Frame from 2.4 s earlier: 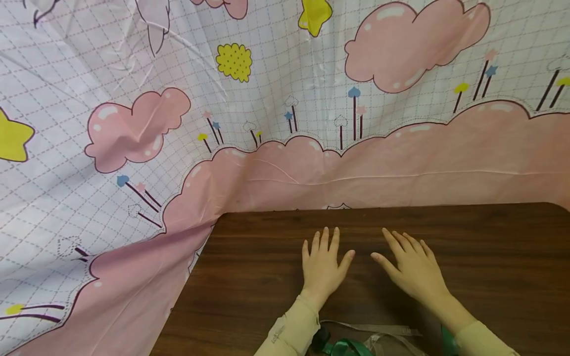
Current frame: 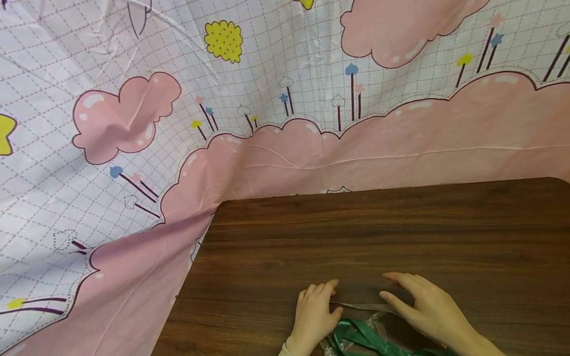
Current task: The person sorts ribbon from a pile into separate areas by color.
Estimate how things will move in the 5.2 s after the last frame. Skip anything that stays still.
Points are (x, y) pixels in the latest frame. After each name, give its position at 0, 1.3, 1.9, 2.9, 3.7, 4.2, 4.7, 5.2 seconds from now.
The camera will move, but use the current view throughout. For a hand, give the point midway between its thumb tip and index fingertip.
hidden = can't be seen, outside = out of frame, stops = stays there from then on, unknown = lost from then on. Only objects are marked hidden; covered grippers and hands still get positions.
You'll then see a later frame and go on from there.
sheer ribbon with JUST FOR YOU lettering: (365, 308) (365, 317) (380, 300) (386, 275) (382, 262) (383, 254) (384, 241) (384, 228)
left hand: (343, 292) (368, 290) (366, 290) (341, 274) (318, 260) (314, 248) (309, 237) (300, 226)
right hand: (385, 284) (373, 295) (389, 279) (436, 247) (461, 238) (467, 231) (469, 223) (476, 210)

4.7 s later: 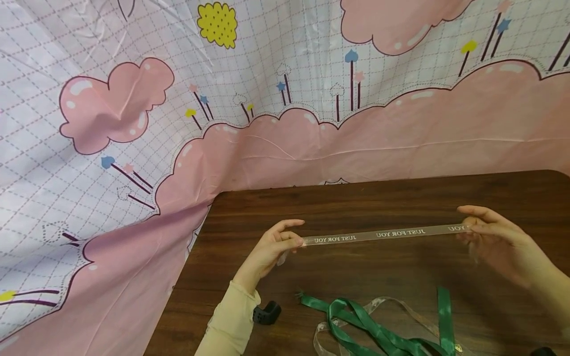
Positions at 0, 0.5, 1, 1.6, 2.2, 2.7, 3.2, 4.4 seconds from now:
sheer ribbon with JUST FOR YOU lettering: (381, 234) (381, 221) (377, 208) (370, 210) (368, 215) (369, 212) (375, 214) (376, 215)
left hand: (306, 230) (297, 218) (290, 208) (295, 206) (300, 210) (300, 211) (299, 211) (311, 200)
right hand: (467, 216) (475, 203) (469, 193) (448, 188) (433, 200) (439, 203) (449, 199) (432, 191)

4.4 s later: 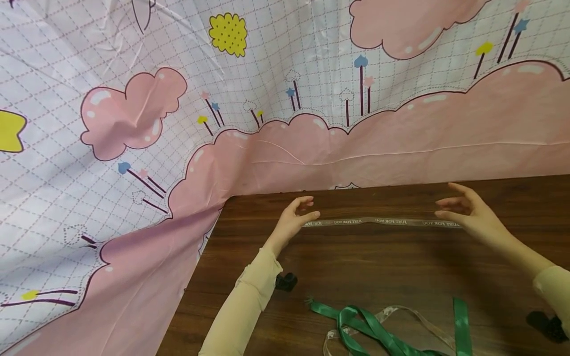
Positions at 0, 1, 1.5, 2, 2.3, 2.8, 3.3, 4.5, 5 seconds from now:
left hand: (320, 205) (335, 213) (348, 231) (351, 254) (349, 262) (353, 278) (362, 284) (385, 301) (374, 291)
right hand: (446, 196) (411, 212) (398, 231) (402, 251) (408, 259) (411, 275) (411, 287) (406, 280) (418, 281)

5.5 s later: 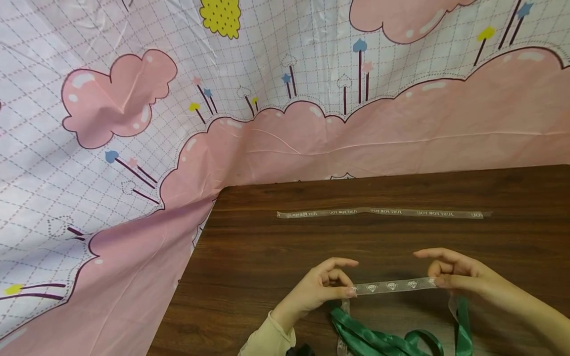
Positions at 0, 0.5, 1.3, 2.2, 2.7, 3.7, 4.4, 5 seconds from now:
sheer ribbon with diamond print: (395, 287) (394, 282) (393, 272) (396, 266) (398, 264) (395, 231) (389, 207) (386, 204)
left hand: (358, 274) (342, 268) (315, 250) (296, 241) (290, 241) (293, 215) (302, 197) (305, 198)
right hand: (428, 263) (442, 258) (470, 249) (496, 253) (511, 252) (500, 210) (472, 188) (461, 187)

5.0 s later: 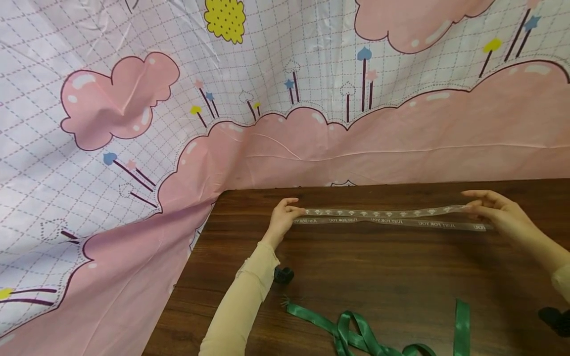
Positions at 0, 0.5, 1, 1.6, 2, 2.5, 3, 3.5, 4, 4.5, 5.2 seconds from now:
sheer ribbon with diamond print: (387, 214) (384, 217) (380, 219) (384, 226) stops
left hand: (306, 204) (305, 207) (303, 210) (300, 210) (299, 211) (298, 210) (298, 206) (305, 208) (323, 221) (338, 245) (354, 273)
right hand: (464, 198) (463, 203) (455, 212) (463, 212) (470, 212) (474, 205) (474, 197) (451, 206) (430, 222) (409, 246) (393, 281)

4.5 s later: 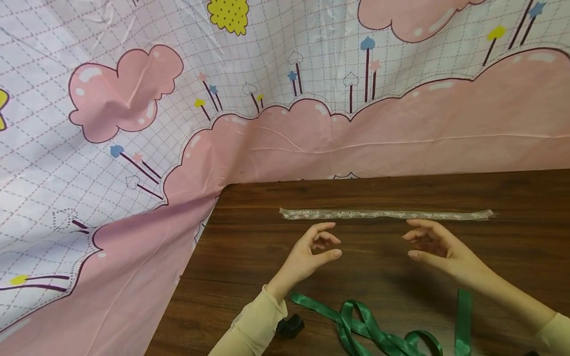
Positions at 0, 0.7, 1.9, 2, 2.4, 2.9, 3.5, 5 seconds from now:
wide green satin ribbon: (383, 339) (383, 339) (381, 335) (380, 330) (376, 325) (381, 313) (386, 302) (397, 256)
left hand: (341, 236) (358, 263) (367, 288) (371, 292) (370, 298) (365, 288) (353, 278) (319, 245)
right hand: (412, 236) (396, 270) (375, 306) (376, 302) (380, 296) (398, 289) (417, 279) (473, 236)

